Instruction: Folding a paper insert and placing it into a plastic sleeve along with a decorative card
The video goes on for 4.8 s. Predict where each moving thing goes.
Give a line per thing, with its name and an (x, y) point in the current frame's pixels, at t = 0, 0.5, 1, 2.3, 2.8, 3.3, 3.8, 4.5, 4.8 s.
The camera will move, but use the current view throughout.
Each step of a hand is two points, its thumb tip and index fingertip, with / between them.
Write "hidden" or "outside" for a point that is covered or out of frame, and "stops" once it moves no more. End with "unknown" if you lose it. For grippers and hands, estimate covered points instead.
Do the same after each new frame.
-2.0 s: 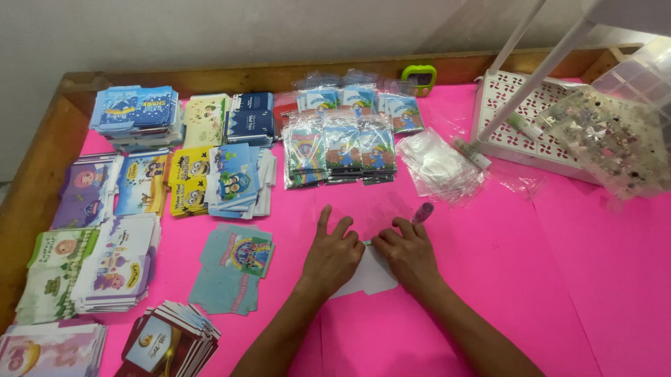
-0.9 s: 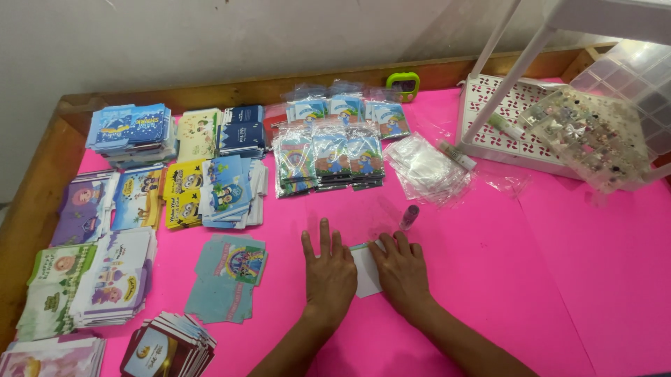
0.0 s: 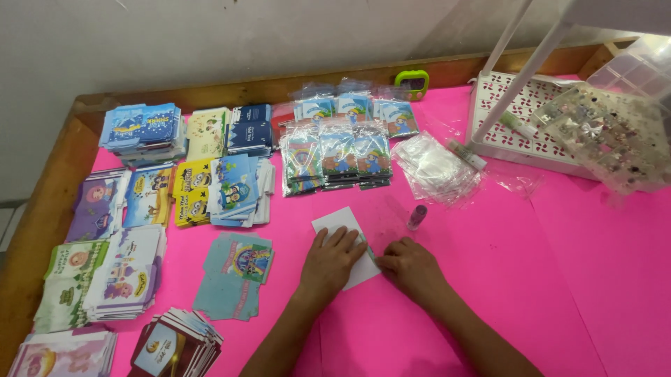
left hand: (353, 252)/(364, 245) (369, 271)/(366, 246) (366, 275)/(362, 269) (350, 268)/(353, 266) (348, 268)/(350, 270) (346, 270)/(350, 268) (337, 279)/(341, 261) (366, 267)/(353, 267) (358, 268)/(354, 273)

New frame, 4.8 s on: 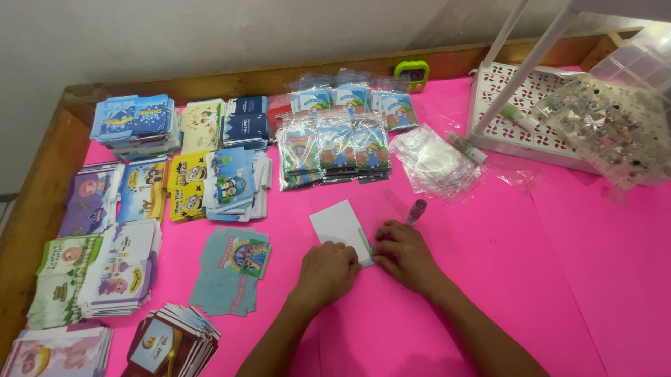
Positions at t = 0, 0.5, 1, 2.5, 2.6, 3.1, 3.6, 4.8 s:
light blue princess paper envelope: (341, 237) (342, 237) (342, 237) (342, 238) (342, 238) (342, 240) (346, 246) (349, 256)
left hand: (356, 262)/(351, 267) (347, 262)/(341, 271) (341, 267)/(340, 274) (353, 272)/(333, 262) (347, 272)/(330, 264) (338, 229)/(316, 210) (324, 226)/(329, 209) (343, 273)/(339, 277)

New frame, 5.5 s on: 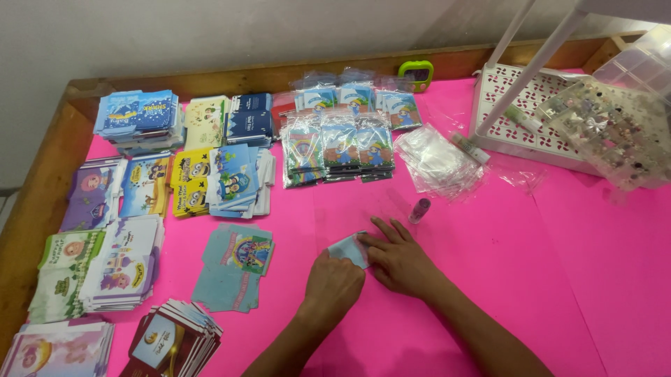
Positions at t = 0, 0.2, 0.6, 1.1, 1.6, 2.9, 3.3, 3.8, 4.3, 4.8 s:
light blue princess paper envelope: (349, 253) (347, 253) (345, 251) (347, 252) (350, 253) (380, 229) (371, 220) (366, 226) (366, 227) (368, 236)
left hand: (350, 274)/(348, 288) (356, 281)/(354, 287) (358, 266)/(356, 235) (348, 268)/(340, 239) (335, 260)/(325, 248) (378, 257)/(372, 267) (361, 247)/(358, 256) (358, 242)/(355, 251) (353, 240)/(355, 237) (354, 235)/(357, 236)
right hand: (375, 265)/(363, 252) (374, 263)/(370, 259) (372, 263)/(376, 262) (372, 263)/(375, 262) (374, 266)/(375, 263) (389, 251)/(389, 258) (415, 245)/(416, 228) (383, 241)/(384, 233) (383, 241)/(384, 238) (374, 240)/(373, 240)

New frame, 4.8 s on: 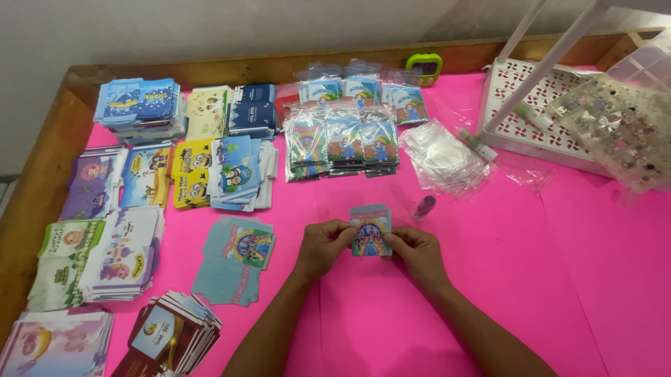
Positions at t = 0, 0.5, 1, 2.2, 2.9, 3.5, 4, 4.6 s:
light blue princess paper envelope: (371, 231) (371, 234) (368, 236) (378, 216) (378, 215) (364, 221) stops
left hand: (358, 230)/(360, 231) (349, 220)/(357, 223) (349, 220)/(354, 220) (359, 231)/(360, 214) (365, 235)/(358, 209) (360, 237)/(346, 194) stops
right hand: (378, 236)/(376, 236) (378, 238)/(377, 238) (375, 240)/(373, 242) (380, 238)/(382, 233) (380, 237)/(383, 233) (461, 186)/(461, 176) (457, 179)/(455, 178) (448, 179)/(453, 179)

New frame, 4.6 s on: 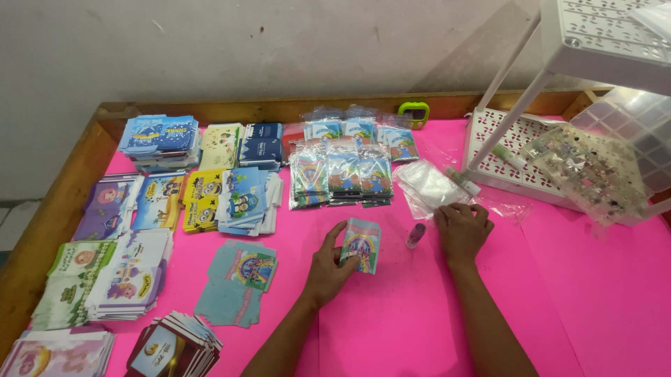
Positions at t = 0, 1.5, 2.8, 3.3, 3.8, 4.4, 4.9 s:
light blue princess paper envelope: (361, 246) (349, 235) (347, 234) (349, 237) (345, 233) (349, 242) (353, 253)
clear plastic sleeve: hidden (359, 281) (367, 280) (381, 283) (370, 290) (373, 290) (377, 302)
left hand: (358, 259)/(348, 220) (349, 252)/(351, 254) (357, 258)/(353, 253) (360, 262)/(357, 262) (344, 249)/(339, 221) (351, 257)/(328, 214) (351, 246)/(337, 231)
right hand: (439, 210)/(443, 210) (375, 258)/(375, 251) (384, 252)/(370, 258) (372, 260)/(363, 258) (373, 262)/(374, 246) (366, 266)/(369, 250) (359, 282)/(360, 252)

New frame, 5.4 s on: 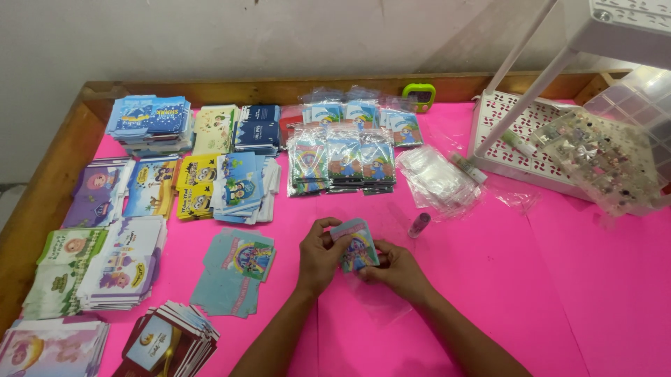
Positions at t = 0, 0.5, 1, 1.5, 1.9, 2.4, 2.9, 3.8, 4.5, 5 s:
light blue princess paper envelope: (354, 245) (357, 244) (360, 244) (358, 240) (353, 240) (343, 229) (353, 237) (354, 247) (359, 250) (365, 249)
left hand: (350, 237)/(342, 223) (350, 234)/(339, 226) (353, 237)/(341, 229) (349, 241)/(337, 220) (346, 242)/(327, 212) (339, 233)/(320, 211) (350, 241)/(330, 215) (339, 249)/(347, 220) (347, 252)/(351, 217) (344, 234)/(347, 221)
right hand: (357, 273)/(358, 243) (359, 279)/(358, 245) (361, 272)/(361, 251) (358, 274)/(362, 254) (363, 263)/(366, 242) (364, 275)/(365, 254) (361, 270)/(366, 257) (373, 257)/(369, 255) (371, 269)/(365, 243) (369, 267)/(363, 243)

